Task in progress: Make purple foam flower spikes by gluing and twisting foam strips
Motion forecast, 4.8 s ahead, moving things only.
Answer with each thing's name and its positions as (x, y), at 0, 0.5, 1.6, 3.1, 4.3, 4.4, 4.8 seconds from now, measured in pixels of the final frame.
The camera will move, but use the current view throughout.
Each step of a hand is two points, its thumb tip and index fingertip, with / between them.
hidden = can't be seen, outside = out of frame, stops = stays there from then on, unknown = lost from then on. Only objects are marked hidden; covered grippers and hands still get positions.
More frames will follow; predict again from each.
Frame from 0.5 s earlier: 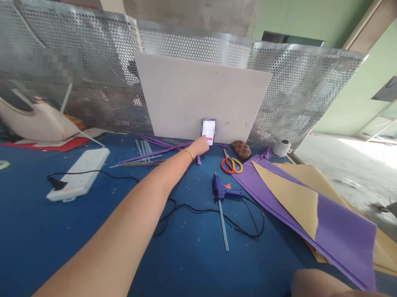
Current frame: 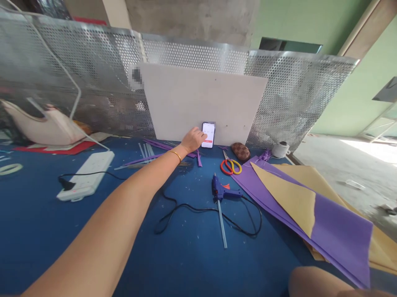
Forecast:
fringed purple foam strip: (197, 154) (197, 154) (197, 154) (192, 169) (209, 230) stops
thin wire stem: hidden hidden (223, 158) (241, 171) (213, 188) (210, 187) (209, 189)
left hand: (203, 137)/(205, 141) (181, 107)/(180, 112) (176, 157)/(172, 153) (194, 169)/(194, 167) (202, 190)/(197, 201) (200, 190)/(194, 203) (207, 194)/(204, 199)

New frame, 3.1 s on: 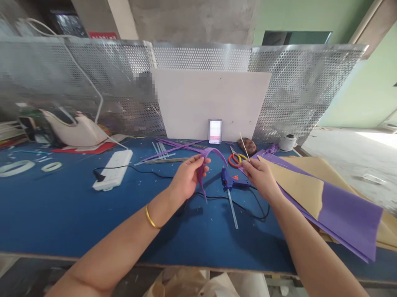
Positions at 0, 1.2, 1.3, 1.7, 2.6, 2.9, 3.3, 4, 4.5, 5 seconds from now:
fringed purple foam strip: (205, 157) (222, 206) (221, 207) (222, 208) (189, 200) (164, 193) (170, 194) (189, 206) (199, 210) (211, 214)
thin wire stem: (247, 156) (227, 171) (224, 171) (223, 173) (222, 173) (245, 169) (217, 206) (214, 224) stops
blue hot glue gun: (228, 181) (228, 181) (228, 181) (228, 181) (228, 181) (228, 181) (228, 181) (228, 179) (256, 158) (252, 161)
left hand: (206, 158)/(205, 157) (213, 177)/(209, 186) (212, 177)/(207, 188) (218, 181)/(216, 185) (204, 169)/(207, 166) (191, 163)/(197, 153) (191, 159)/(195, 154) (208, 172)/(212, 171) (216, 180)/(219, 180) (228, 198)/(231, 201)
right hand: (242, 161)/(239, 168) (222, 180)/(230, 186) (221, 182)/(229, 188) (219, 183)/(227, 189) (227, 177)/(223, 181) (242, 165)/(240, 167) (212, 197)/(212, 197) (240, 187)/(232, 178) (242, 164)/(245, 164) (237, 167)/(243, 166)

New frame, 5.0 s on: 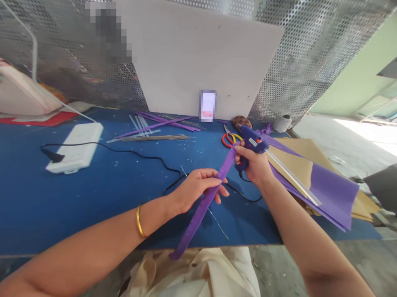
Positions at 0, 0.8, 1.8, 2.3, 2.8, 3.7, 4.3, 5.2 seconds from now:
fringed purple foam strip: (206, 200) (198, 203) (199, 203) (199, 204) (199, 203) (199, 202) (199, 201) (196, 198)
blue hot glue gun: (252, 141) (227, 160) (222, 165) (223, 165) (222, 165) (221, 166) (221, 167) (219, 169)
left hand: (224, 181)/(227, 184) (207, 153)/(208, 155) (205, 152)/(206, 152) (204, 152)/(206, 152) (204, 152)/(206, 152) (201, 152)/(205, 149) (200, 150)/(203, 148) (195, 145)/(199, 142)
right hand: (235, 147)/(241, 146) (220, 169)/(224, 169) (213, 174)/(222, 177) (214, 174)/(224, 177) (212, 175)/(225, 178) (211, 175)/(225, 179) (210, 176)/(226, 180) (208, 178)/(225, 182)

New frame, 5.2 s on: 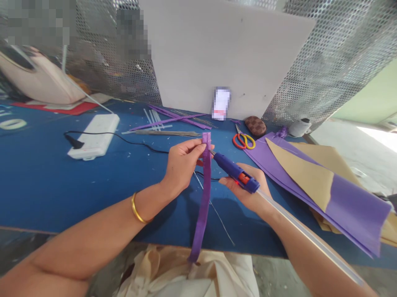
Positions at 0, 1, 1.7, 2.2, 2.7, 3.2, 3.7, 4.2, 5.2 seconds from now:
fringed purple foam strip: (205, 198) (205, 199) (210, 209) (212, 224) (211, 223) (200, 198) (200, 196) (202, 200) (202, 200)
thin wire stem: (212, 205) (212, 205) (212, 205) (212, 205) (212, 205) (212, 205) (212, 205) (212, 190) (239, 153)
blue hot glue gun: (236, 172) (232, 173) (250, 149) (250, 149) (247, 150) (239, 158) (234, 152) stops
left hand: (209, 143)/(212, 141) (207, 142)/(210, 142) (234, 184)/(240, 188) (241, 204)/(249, 207) (240, 201)/(246, 207) (216, 159)/(220, 158) (211, 148)/(214, 148) (214, 148)/(216, 148) (212, 146)/(214, 143)
right hand: (219, 179)/(236, 185) (219, 180)/(239, 183) (247, 156)/(249, 156) (248, 156)/(250, 154) (245, 157)/(247, 154) (243, 167)/(240, 158) (218, 181)/(219, 181) (220, 191)/(219, 192) (246, 159)/(237, 151)

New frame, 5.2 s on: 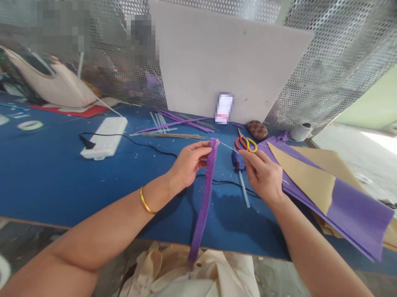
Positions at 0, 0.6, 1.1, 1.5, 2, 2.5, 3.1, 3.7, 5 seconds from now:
fringed purple foam strip: (206, 199) (207, 201) (210, 211) (211, 212) (223, 215) (224, 215) (222, 215) (219, 216) (221, 220)
thin wire stem: (242, 154) (242, 159) (243, 168) (245, 169) (241, 167) (243, 167) (241, 167) (239, 168) (235, 171)
left hand: (216, 148)/(218, 145) (212, 144)/(218, 147) (223, 156)/(225, 162) (226, 160)/(227, 168) (229, 160)/(227, 170) (229, 163)/(230, 165) (229, 163)/(230, 165) (228, 163)/(229, 167) (227, 165)/(227, 169)
right hand: (248, 161)/(240, 153) (244, 163)/(236, 157) (234, 167)/(229, 162) (233, 168)/(228, 163) (234, 168)/(228, 163) (236, 166)/(230, 162) (238, 167)/(230, 163) (236, 169)/(230, 164) (240, 172)/(224, 169)

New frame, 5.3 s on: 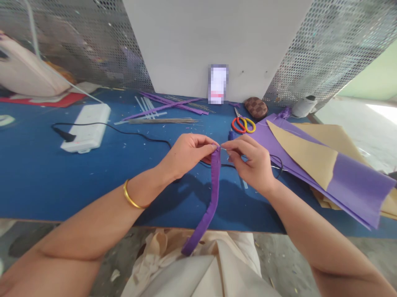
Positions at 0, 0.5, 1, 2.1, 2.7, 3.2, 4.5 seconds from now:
fringed purple foam strip: (213, 204) (202, 201) (200, 203) (200, 202) (198, 200) (201, 199) (195, 197)
left hand: (221, 148)/(222, 150) (219, 151)/(220, 156) (218, 153)/(219, 158) (220, 153)/(219, 159) (220, 152)/(219, 159) (225, 147)/(226, 155) (224, 146)/(216, 159)
right hand: (233, 152)/(221, 149) (225, 154)/(224, 155) (225, 156)/(226, 157) (225, 156)/(226, 158) (225, 155)/(225, 157) (229, 150)/(230, 152) (228, 150)/(223, 154)

